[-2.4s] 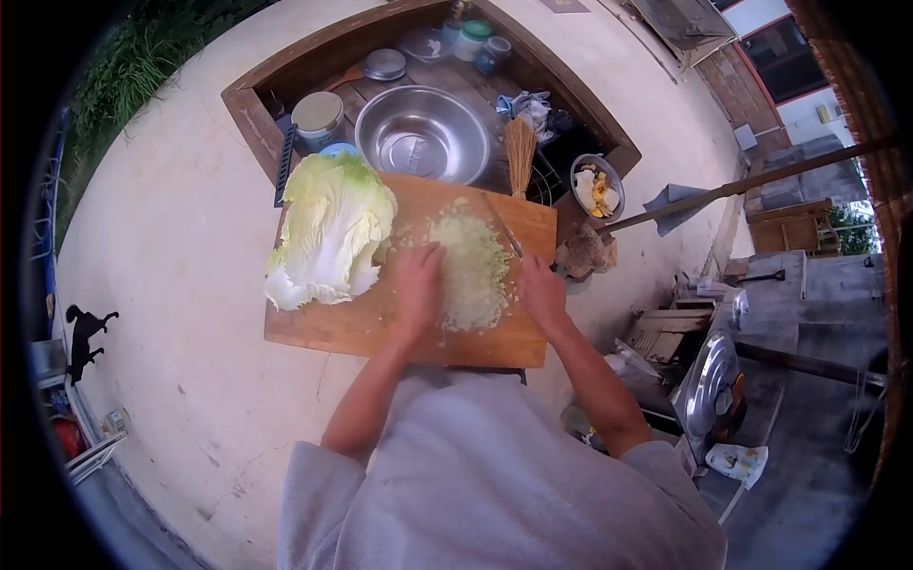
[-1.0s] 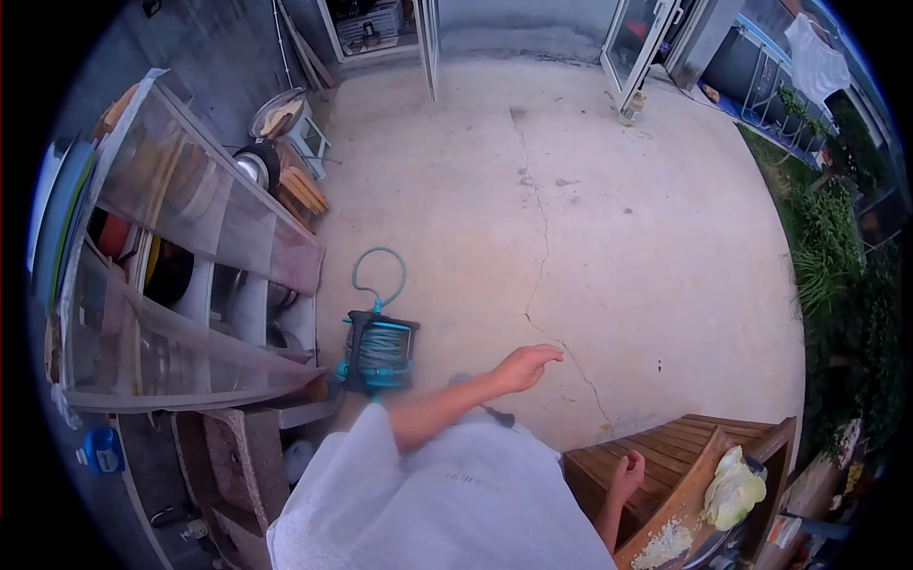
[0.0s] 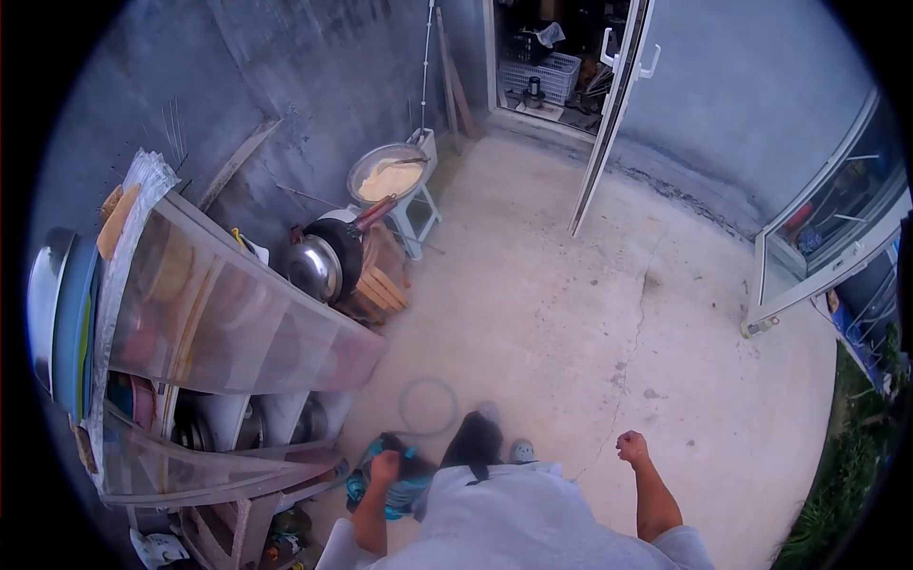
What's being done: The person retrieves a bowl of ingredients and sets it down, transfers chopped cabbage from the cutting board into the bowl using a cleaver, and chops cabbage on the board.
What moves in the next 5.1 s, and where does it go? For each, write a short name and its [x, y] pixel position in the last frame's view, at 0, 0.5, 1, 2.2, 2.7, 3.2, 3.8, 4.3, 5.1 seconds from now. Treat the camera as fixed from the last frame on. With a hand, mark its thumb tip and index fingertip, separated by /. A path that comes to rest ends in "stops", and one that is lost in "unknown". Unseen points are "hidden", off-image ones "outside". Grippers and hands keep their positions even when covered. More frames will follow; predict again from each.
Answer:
metal bowl of cornmeal: [388, 175] [388, 175] [388, 175] [413, 154] [529, 200] [660, 377] [685, 546] outside hidden
long-handled ladle: [404, 162] [404, 162] [404, 162] [428, 149] [542, 223] [632, 402] [654, 557] outside hidden
left hand: [397, 457]/[397, 455] [410, 317]/[412, 316] [427, 191]/[425, 194] [422, 180]/[422, 180] [487, 211]/[488, 210] [625, 332]/[628, 334] [688, 498]/[686, 499] outside unknown
right hand: [619, 442]/[618, 442] [577, 342]/[578, 345] [566, 209]/[564, 213] [531, 263]/[530, 269] [536, 391]/[533, 390] [466, 454]/[465, 450] [505, 411]/[503, 409] [488, 526]/[486, 525] outside

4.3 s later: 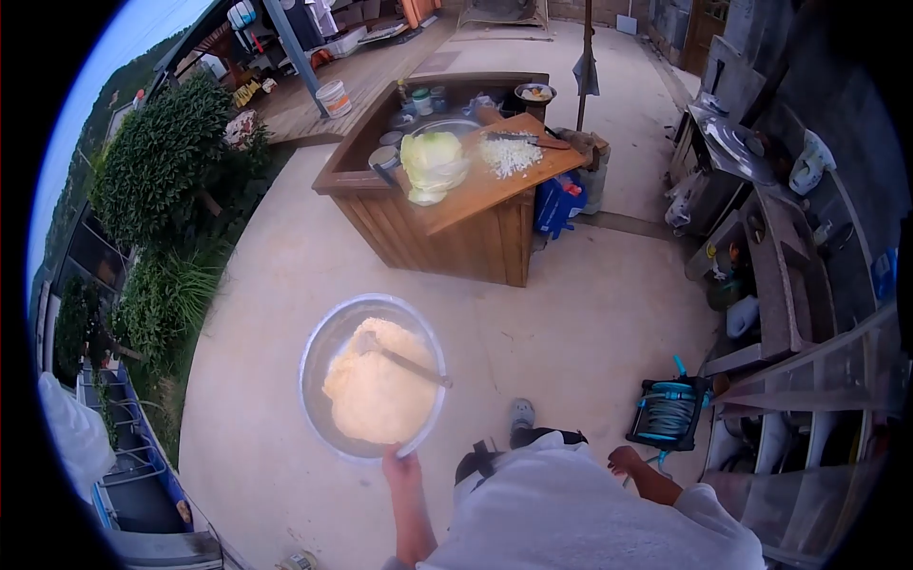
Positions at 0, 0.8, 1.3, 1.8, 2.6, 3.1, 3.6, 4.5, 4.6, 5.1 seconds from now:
metal bowl of cornmeal: [372, 378] [381, 106] [428, 82] [441, 119] [444, 139] stops
long-handled ladle: [404, 362] [406, 90] [453, 80] [458, 123] [448, 147] [453, 147] [457, 140] [449, 141] [452, 134] [423, 137]
left hand: [397, 442]/[394, 437] [390, 148]/[388, 150] [416, 107]/[416, 108] [414, 128]/[410, 134] [408, 143]/[400, 143] [408, 146]/[401, 144] [412, 148]/[405, 149] [436, 143]/[435, 147] [450, 141]/[447, 144] [413, 145]/[411, 148]
right hand: [614, 469]/[615, 468] [605, 327]/[604, 333] [613, 226]/[612, 231] [605, 214]/[606, 217] [601, 221]/[601, 227] [610, 202]/[608, 206] [602, 201]/[599, 204] [548, 135]/[544, 127] stops

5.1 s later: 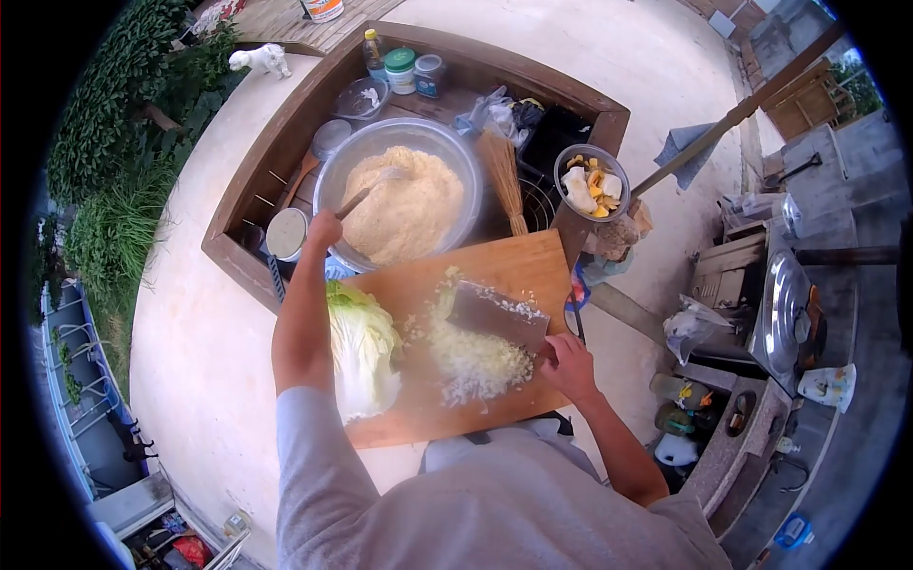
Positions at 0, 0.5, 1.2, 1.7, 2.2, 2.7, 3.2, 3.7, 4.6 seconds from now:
long-handled ladle: [358, 198] [340, 216] stops
cleaver: [505, 322] [536, 313] [498, 303] [486, 291] [430, 162] [427, 171] [531, 255] [563, 363] [447, 234]
chopped cabbage: [478, 358] [478, 358] [491, 343] [475, 310] [398, 178] [394, 194] stops
left hand: [336, 221]/[334, 220] [398, 244]/[396, 225] [491, 330]/[464, 301] [488, 311]/[459, 287] [386, 175]/[367, 171] [423, 175]/[413, 152] [429, 247]/[418, 225] [502, 398]/[450, 369] [435, 243]/[408, 231]
right hand: [548, 358]/[549, 339] [565, 354]/[568, 348] [527, 353]/[532, 358] [509, 346]/[514, 351] [426, 206]/[437, 205] [435, 217]/[437, 219] [554, 300]/[559, 305] [573, 404]/[573, 404] [440, 287]/[444, 293]

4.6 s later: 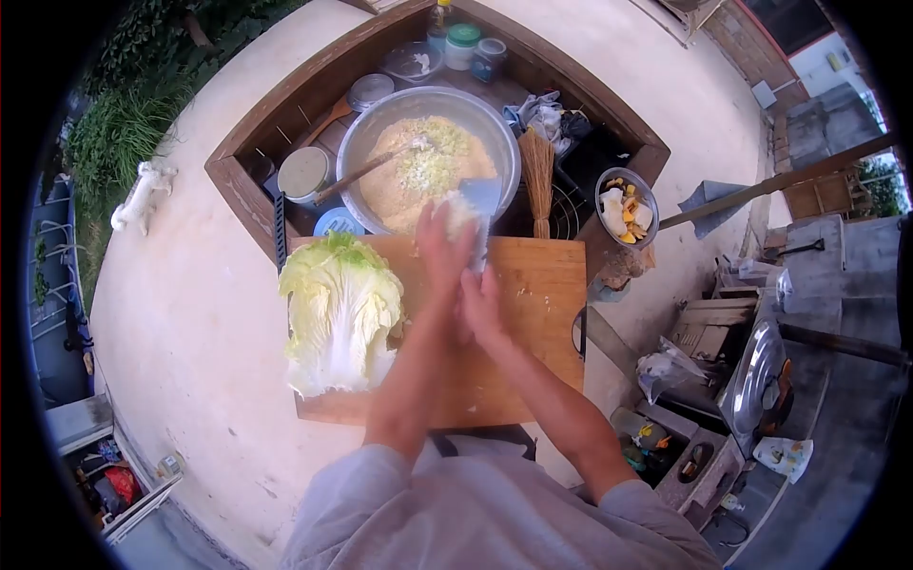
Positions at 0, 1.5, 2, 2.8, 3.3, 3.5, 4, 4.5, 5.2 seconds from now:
cleaver: [478, 218] [548, 299] [427, 175] [487, 197] [484, 365] [461, 281] [480, 230] [546, 305] [544, 316]
napa cabbage leaves: [340, 313] [340, 313] [340, 313] [340, 313] [344, 312] [350, 311] [315, 324] [310, 304] [336, 305]
left hand: [470, 223]/[445, 203] [463, 331]/[469, 310] [441, 370]/[445, 346] [432, 172]/[421, 146] [330, 340]/[310, 328] [332, 341]/[316, 328] [382, 367]/[364, 363] [289, 308]/[287, 294] [310, 319]/[301, 307]
right hand: [464, 269]/[466, 277] [549, 343]/[546, 350] [428, 206]/[436, 217] [507, 250]/[515, 260] [535, 372]/[541, 368] [506, 292]/[510, 290] [517, 274]/[521, 273] [558, 362]/[568, 349] [552, 364]/[562, 340]

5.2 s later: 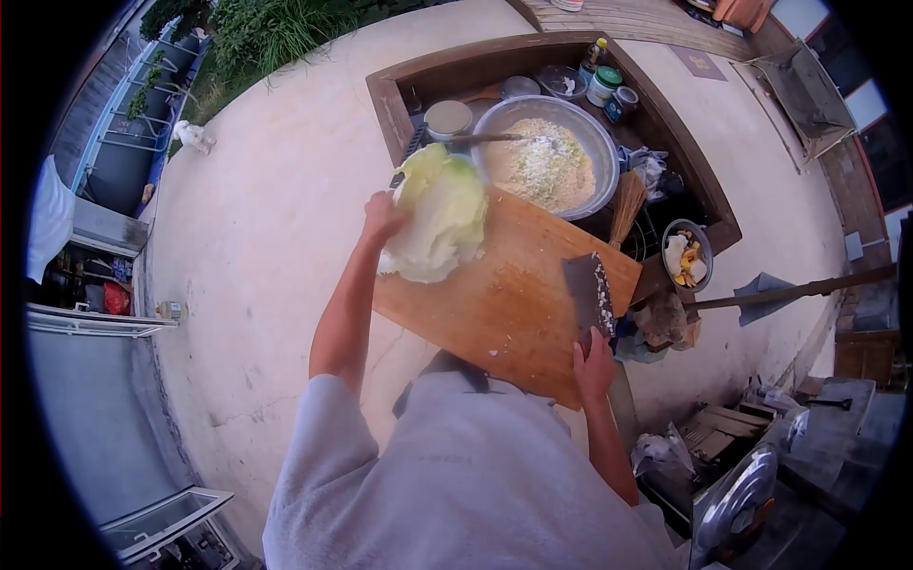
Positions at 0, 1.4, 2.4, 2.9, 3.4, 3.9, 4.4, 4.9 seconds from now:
napa cabbage leaves: [434, 214] [402, 228] [425, 226] [436, 220] [428, 217] [436, 225] [439, 197] [430, 215]
left hand: [408, 213]/[404, 203] [412, 230]/[418, 208] [528, 362]/[548, 338] [401, 236]/[388, 223] [374, 198]/[378, 193] [399, 236]/[389, 229] [403, 215]/[403, 220] [406, 235]/[394, 232]

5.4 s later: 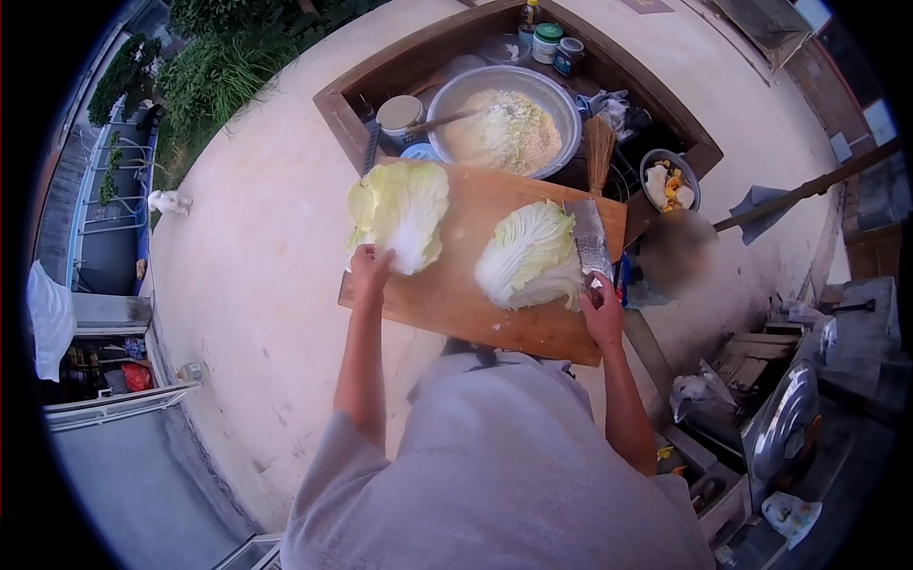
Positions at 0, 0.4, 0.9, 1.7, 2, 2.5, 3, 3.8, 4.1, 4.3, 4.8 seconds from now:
napa cabbage leaves: [398, 217] [398, 217] [393, 215] [385, 198] [390, 217] [393, 169] [410, 189] [417, 194] stops
napa cabbage leaves: [529, 255] [529, 255] [529, 255] [529, 255] [529, 255] [529, 255] [529, 255] [561, 257] [552, 262] [553, 266] [494, 239]
left hand: [394, 250]/[382, 250] [397, 245]/[387, 243] [396, 241]/[388, 241] [359, 228]/[355, 200] [373, 244]/[364, 228] [354, 207]/[355, 192] [426, 230]/[405, 196] [554, 297]/[561, 242] [546, 286]/[541, 225] [537, 294]/[543, 232] [479, 265]/[492, 226]

